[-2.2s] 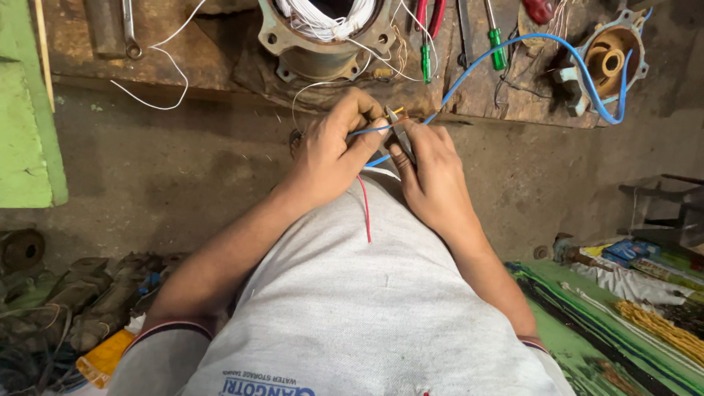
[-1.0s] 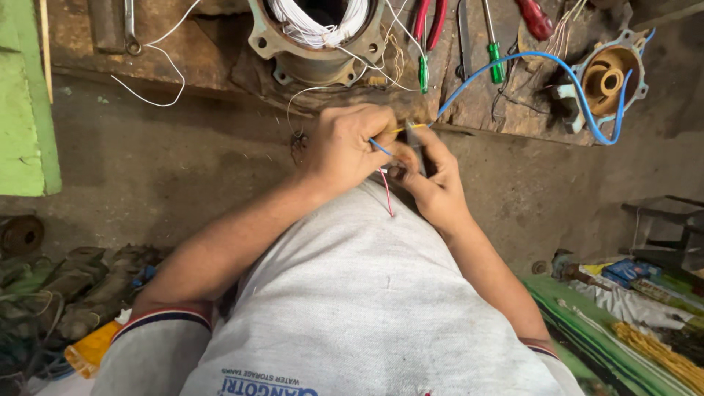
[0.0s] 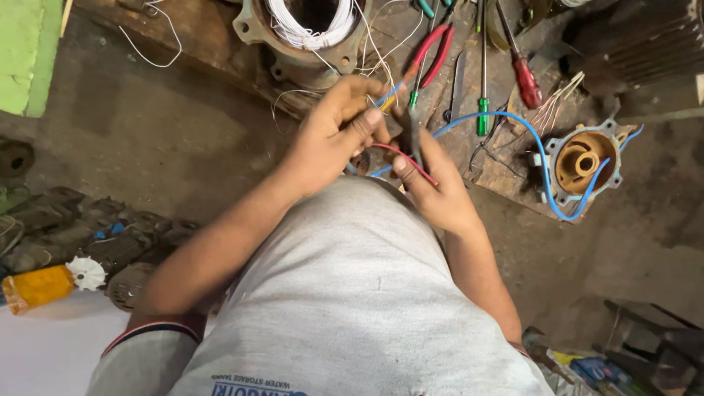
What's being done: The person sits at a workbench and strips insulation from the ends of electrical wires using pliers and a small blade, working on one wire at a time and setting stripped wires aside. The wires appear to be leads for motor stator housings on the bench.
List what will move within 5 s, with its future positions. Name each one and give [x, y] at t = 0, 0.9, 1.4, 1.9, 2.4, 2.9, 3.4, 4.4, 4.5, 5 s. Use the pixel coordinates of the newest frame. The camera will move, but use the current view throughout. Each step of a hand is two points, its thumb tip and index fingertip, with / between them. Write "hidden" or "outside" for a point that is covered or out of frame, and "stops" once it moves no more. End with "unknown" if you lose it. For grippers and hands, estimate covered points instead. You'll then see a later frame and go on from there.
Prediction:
blue cable with red, yellow and blue cores: [445, 129] [460, 130] [455, 133] [451, 138] [454, 132] [457, 124] [415, 136] [393, 139] stops
dark metal cutting pliers: [412, 134] [426, 154] [425, 161] [508, 142] [460, 150] [439, 130] [377, 153] [351, 161] stops
left hand: [375, 112]/[385, 102] [411, 146]/[405, 139] [429, 168]/[409, 145] [416, 144]/[380, 136] [399, 131]/[414, 123] [366, 109]/[376, 114] [344, 111]/[347, 116] [327, 130]/[335, 138] [328, 132]/[334, 142] [330, 132]/[334, 133]
right hand: [393, 163]/[399, 121] [417, 167]/[425, 135] [413, 187]/[414, 148] [466, 160]/[490, 123] [431, 167]/[423, 157] [414, 148]/[415, 117] [372, 168]/[381, 126] [343, 175]/[355, 139] stops

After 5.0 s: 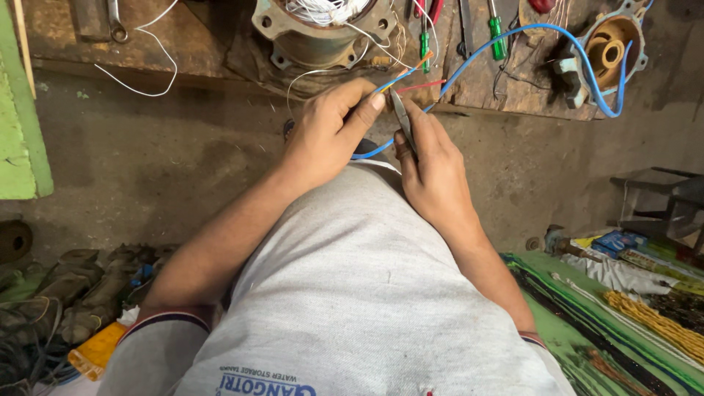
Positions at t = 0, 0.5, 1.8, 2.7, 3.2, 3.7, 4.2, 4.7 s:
blue cable with red, yellow and blue cores: [450, 82] [449, 84] [448, 84] [447, 83] [442, 85] [430, 80] [448, 40] [451, 13]
dark metal cutting pliers: [403, 120] [400, 122] [394, 123] [393, 129] [403, 119] [399, 98] [417, 60] [358, 66]
left hand: [380, 98]/[377, 98] [373, 102]/[369, 99] [375, 103]/[365, 90] [375, 120]/[372, 103] [393, 115]/[366, 105] [363, 82]/[338, 70] [321, 62]/[332, 60] [272, 69]/[266, 65]
right hand: [396, 137]/[404, 99] [382, 129]/[388, 132] [382, 130]/[387, 117] [384, 152]/[378, 120] [383, 148]/[385, 114] [384, 110]/[382, 90] [407, 64]/[415, 33] [353, 68]/[356, 20]

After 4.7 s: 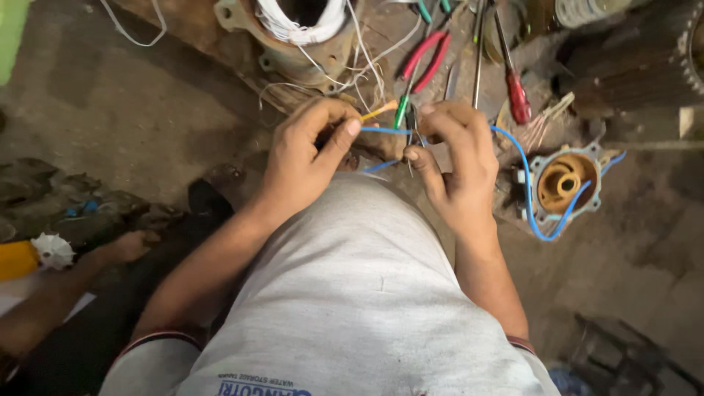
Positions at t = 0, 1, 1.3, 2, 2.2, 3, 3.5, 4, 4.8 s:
blue cable with red, yellow and blue cores: [497, 130] [441, 123] [422, 114] [410, 119] [407, 125] [420, 133] stops
small dark knife blade: [450, 82] [450, 82] [450, 82] [450, 82] [450, 82] [443, 79] [450, 73] [437, 105] [311, 44]
long white stator lead wire: [367, 57] [367, 57] [367, 57] [367, 57] [325, 82] [352, 79] [352, 79] [352, 79] hidden
short white stator lead wire: [324, 74] [324, 74] [324, 74] [305, 73] [298, 89] [312, 89] [312, 89] [312, 89] hidden
left hand: [355, 124]/[351, 118] [269, 160]/[262, 130] [176, 93]/[170, 84] [203, 66]/[204, 62] [212, 68]/[214, 63] [203, 54]/[187, 31] [242, 100]/[237, 89] [286, 40]/[276, 12] [258, 26]/outside
right hand: [412, 146]/[430, 118] [299, 135]/[300, 131] [291, 78]/[293, 80] [312, 87]/[334, 66] [310, 131]/[323, 122] [428, 94]/[437, 79] [440, 72]/[453, 67] [434, 115]/[427, 101] [286, 39]/outside

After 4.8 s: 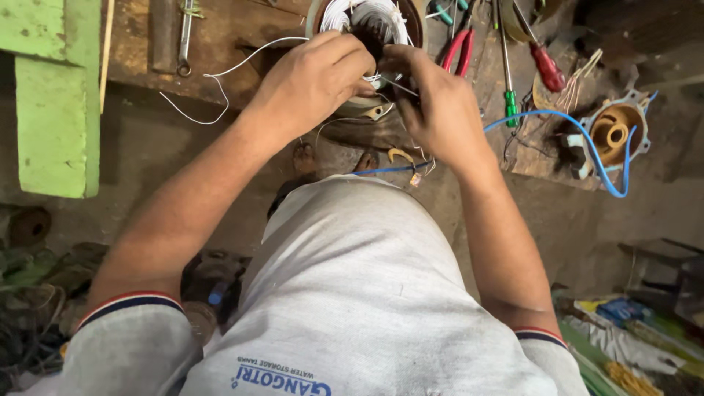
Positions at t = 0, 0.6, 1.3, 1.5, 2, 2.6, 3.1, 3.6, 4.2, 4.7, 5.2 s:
small dark knife blade: [400, 87] [388, 74] [388, 69] [392, 71] [394, 70] [401, 68] [402, 60] [419, 56] [412, 54] [411, 59] [402, 58]
left hand: [372, 90]/[366, 67] [354, 74]/[356, 59] [351, 100]/[357, 86] [354, 105]/[356, 87] [360, 87]/[359, 80] [362, 89]/[359, 83] [371, 85]/[360, 76] [375, 77]/[375, 68] [360, 76]/[368, 63] [333, 86]/[346, 79] [357, 80]/[367, 33]
right hand: [397, 95]/[394, 51] [374, 86]/[380, 59] [373, 72]/[382, 59] [373, 75]/[383, 61] [388, 77]/[389, 57] [389, 85]/[398, 59] [383, 66]/[392, 49] [399, 75]/[404, 37] [383, 72]/[393, 46] [378, 74]/[389, 54] [368, 76]/[392, 53]

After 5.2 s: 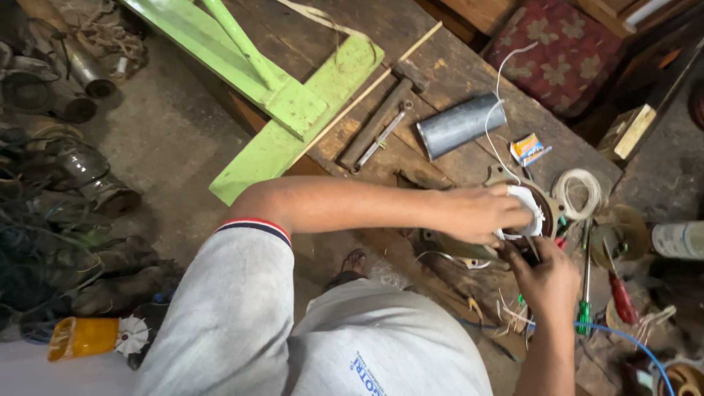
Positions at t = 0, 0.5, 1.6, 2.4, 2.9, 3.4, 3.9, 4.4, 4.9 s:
small dark knife blade: [530, 249] [519, 261] [500, 288] [482, 276] [484, 275] [571, 326] [514, 326] [522, 339] [541, 330]
long white stator lead wire: hidden hidden [587, 268] [587, 268] [587, 268] [587, 268] [542, 291] [526, 298] [556, 293]
short white stator lead wire: hidden hidden [494, 268] [494, 268] [494, 268] [494, 268] [511, 296] [500, 300] [512, 297]
left hand: [499, 248]/[521, 225] [497, 240]/[500, 239] [494, 241]/[497, 237] [487, 240]/[496, 247] [485, 244]/[496, 248] [487, 240]/[502, 253] [509, 278]/[524, 272] [515, 282]/[522, 269] [515, 281]/[524, 272]
right hand: [501, 248]/[523, 242] [501, 258]/[523, 255] [510, 284]/[519, 252] [508, 283]/[513, 259] [509, 281]/[514, 255] [555, 312]/[577, 287] [506, 320]/[513, 306] [498, 325]/[493, 324] [508, 315]/[501, 313]

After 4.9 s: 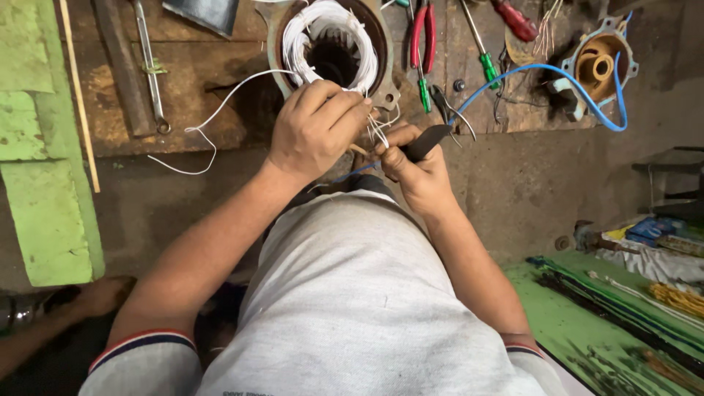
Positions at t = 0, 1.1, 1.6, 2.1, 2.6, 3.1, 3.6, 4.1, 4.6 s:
small dark knife blade: [427, 141] [452, 154] [482, 159] [451, 120] [440, 120] [474, 144] [446, 129] [428, 99] [424, 114]
long white stator lead wire: [392, 118] [399, 113] [446, 102] [464, 97] [458, 102] [511, 122] [509, 128] [479, 131] [487, 152]
short white stator lead wire: [380, 134] hidden [387, 158] stops
left hand: [367, 118]/[367, 101] [371, 143]/[378, 143] [416, 100]/[417, 85] [414, 102]/[412, 92] [413, 110]/[406, 99] [416, 128]/[403, 123] [410, 123]/[392, 121] [413, 129]/[397, 120] [412, 138]/[412, 123]
right hand: [389, 153]/[385, 153] [420, 153]/[418, 147] [454, 152]/[471, 115] [433, 128]/[441, 77] [422, 127]/[421, 94] [481, 150]/[496, 123] [443, 155]/[451, 121] [408, 128]/[420, 78] [422, 139]/[417, 98]

